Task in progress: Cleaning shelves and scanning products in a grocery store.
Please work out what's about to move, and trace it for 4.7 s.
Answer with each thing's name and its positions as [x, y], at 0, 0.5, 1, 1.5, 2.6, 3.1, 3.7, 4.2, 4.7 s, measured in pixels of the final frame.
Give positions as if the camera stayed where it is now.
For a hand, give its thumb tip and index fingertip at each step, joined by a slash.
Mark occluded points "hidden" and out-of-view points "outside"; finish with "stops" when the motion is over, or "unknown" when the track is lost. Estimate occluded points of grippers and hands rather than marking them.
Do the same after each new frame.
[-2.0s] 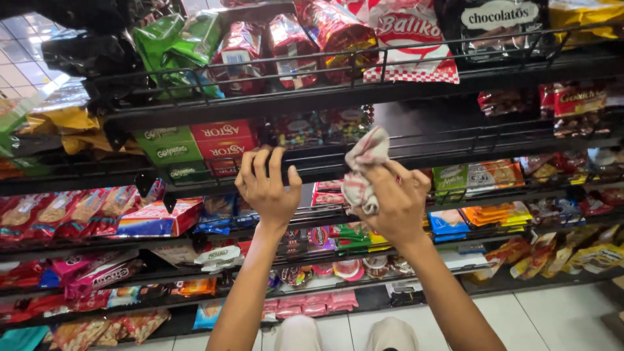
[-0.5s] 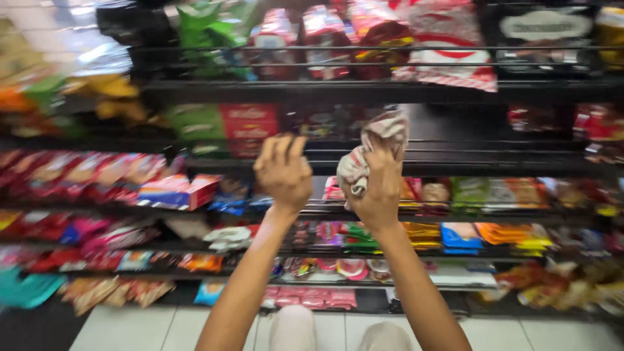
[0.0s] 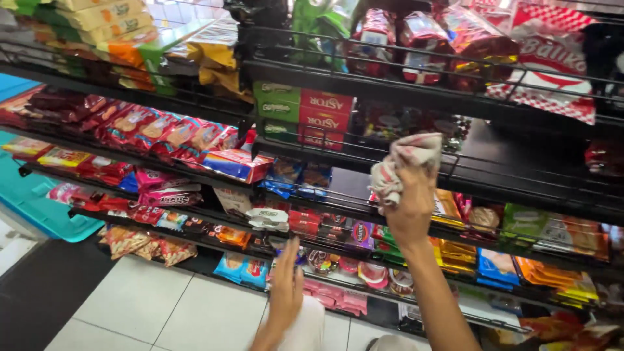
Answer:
white cloth with red stripes: [405, 166] [273, 142] [428, 176] [348, 154] outside outside outside outside outside
left hand: [304, 273]/[298, 247] [318, 337]/[319, 320] [315, 334]/[316, 319] [318, 328]/[321, 315] [307, 322]/[304, 303] outside outside outside outside
right hand: [383, 183]/[395, 167] [280, 169]/[273, 155] [412, 204]/[416, 185] [352, 184]/[347, 164] [459, 346]/[466, 335] outside outside/[395, 349] outside outside

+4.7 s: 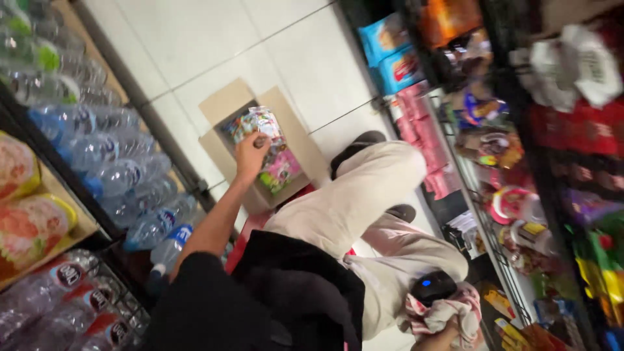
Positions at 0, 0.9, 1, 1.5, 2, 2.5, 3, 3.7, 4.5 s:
white cloth with red stripes: [444, 312] [452, 333] [447, 346] outside outside outside outside outside outside
clear packet of colorful candy: hidden [536, 318] [526, 335] [539, 330] [529, 324] [536, 319] [550, 349] outside outside
left hand: [270, 140]/[267, 139] [490, 332]/[521, 299] [501, 332]/[531, 290] [552, 306]/[579, 300] [558, 321]/[573, 317] [543, 291]/[556, 298] [572, 330]/[583, 329] [584, 335]/[591, 334] [576, 329]/[598, 345]
right hand: [453, 316]/[443, 315] [504, 340]/[511, 322] [502, 349]/[514, 331] outside outside outside outside outside outside

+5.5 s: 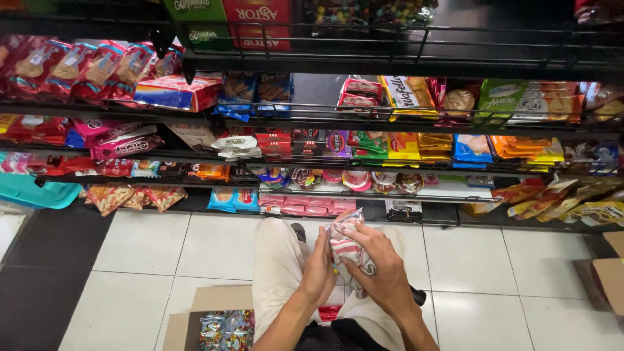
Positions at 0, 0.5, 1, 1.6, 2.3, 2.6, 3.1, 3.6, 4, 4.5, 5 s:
white cloth with red stripes: [349, 244] [345, 250] [354, 244] [345, 246] [365, 252] [331, 242] [344, 249] [320, 261] [364, 239] [371, 271] [323, 268]
clear packet of colorful candy: [339, 232] [344, 221] [350, 224] [343, 221] [318, 225] [339, 220] [321, 233] [330, 232] [334, 239] [322, 228] [329, 230]
left hand: [321, 227]/[348, 213] [320, 227]/[346, 220] [325, 229]/[350, 222] [316, 222]/[344, 215] [286, 217]/[323, 204] [309, 223]/[341, 209] [287, 225]/[313, 203] [307, 227]/[324, 206] [314, 230]/[326, 207] [309, 223]/[315, 212] [318, 226]/[346, 210]
right hand: [343, 262]/[347, 229] [337, 268]/[340, 236] [346, 261]/[352, 229] [342, 268]/[345, 237] [370, 269]/[374, 241] [338, 265]/[341, 238] [345, 263]/[351, 239] [327, 272]/[325, 249] [364, 246]/[371, 220] [382, 271]/[380, 252] [339, 287]/[334, 260]

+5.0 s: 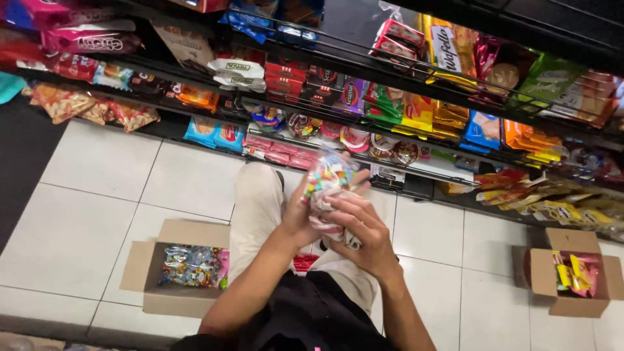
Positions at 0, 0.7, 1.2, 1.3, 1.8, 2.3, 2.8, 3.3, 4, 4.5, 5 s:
white cloth with red stripes: [331, 219] [338, 200] [329, 184] [324, 189] [354, 180] [285, 196] [287, 215] stops
black handheld barcode scanner: [384, 245] [384, 245] [384, 245] [384, 245] [384, 245] [384, 245] [384, 245] [374, 228] [388, 209] [381, 213] [376, 212]
clear packet of colorful candy: [329, 176] [319, 196] [328, 215] [326, 217] [320, 205] [211, 176] [245, 179] [313, 134] [334, 141] [330, 143] [323, 145]
left hand: [319, 170]/[350, 158] [304, 178]/[338, 166] [316, 193]/[344, 188] [316, 188]/[346, 187] [309, 175]/[345, 174] [181, 157]/[215, 126] [220, 164]/[244, 153] [297, 137]/[297, 122] [326, 145]/[322, 125] [322, 145]/[320, 125] [315, 146]/[311, 125]
right hand: [329, 236]/[332, 210] [337, 216]/[340, 191] [333, 198]/[335, 171] [326, 204]/[327, 179] [339, 201]/[350, 178] [262, 223]/[263, 200] [304, 227]/[318, 192] [366, 244]/[381, 226] [371, 225]/[374, 224] [369, 230]/[373, 229] [367, 231]/[370, 224]

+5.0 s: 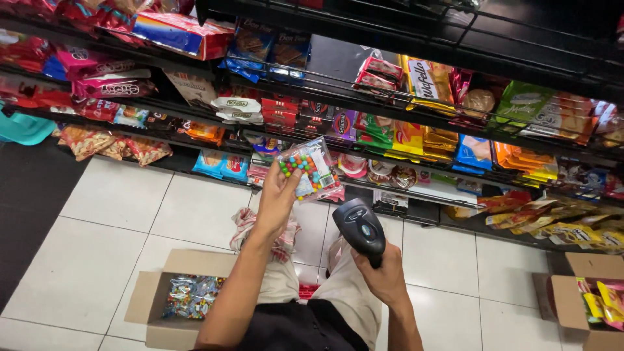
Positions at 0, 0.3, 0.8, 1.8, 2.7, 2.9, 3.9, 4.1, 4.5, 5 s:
black handheld barcode scanner: [362, 230] [365, 243] [362, 256] stops
clear packet of colorful candy: [308, 170] [298, 178] [302, 193] [407, 101] outside outside outside outside hidden hidden
left hand: [300, 171]/[297, 153] [292, 172]/[290, 155] [276, 169]/[325, 173] [345, 143]/[367, 125] [323, 193]/[327, 191] [325, 196]/[328, 193] [334, 208]/[337, 201] [330, 206]/[332, 200] [258, 204]/[265, 199] [231, 290]/[230, 292]
right hand: [356, 251]/[359, 243] [363, 262]/[372, 243] [368, 264]/[370, 252] [420, 132]/[423, 131] outside outside outside outside [446, 21]/[466, 4] [265, 277]/[255, 247]

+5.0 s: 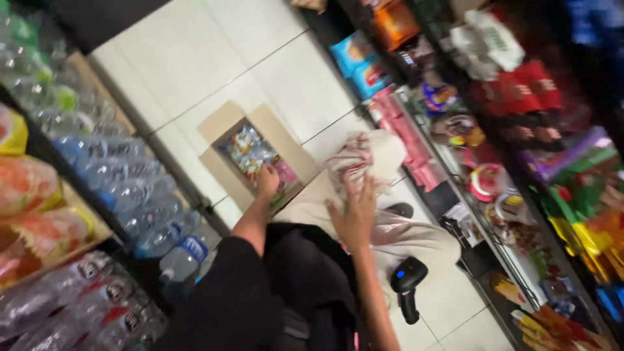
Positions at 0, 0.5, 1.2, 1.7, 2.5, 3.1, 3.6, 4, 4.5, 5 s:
white cloth with red stripes: [352, 163] [352, 163] [351, 156] [349, 158] [432, 251] [513, 242] [507, 248] [505, 257] [518, 250] [551, 273]
clear packet of colorful candy: hidden hidden [250, 141] [251, 146] [429, 185] [468, 231] [468, 239] [468, 232] [465, 236] [490, 248]
left hand: [274, 164]/[271, 165] [258, 159]/[247, 159] [255, 152]/[255, 151] [261, 147]/[255, 142] [425, 163]/[439, 163] [480, 222]/[488, 235] [486, 218]/[505, 228] [476, 210]/[493, 226] [484, 208]/[498, 214] [501, 215]/[519, 229]
right hand: [326, 206]/[346, 180] [335, 199]/[349, 176] [340, 193]/[352, 173] [350, 183]/[367, 158] [439, 264]/[452, 259] [470, 244]/[527, 247] [456, 251]/[507, 250] [466, 255]/[524, 253] [487, 255]/[547, 257] [506, 267]/[568, 277]

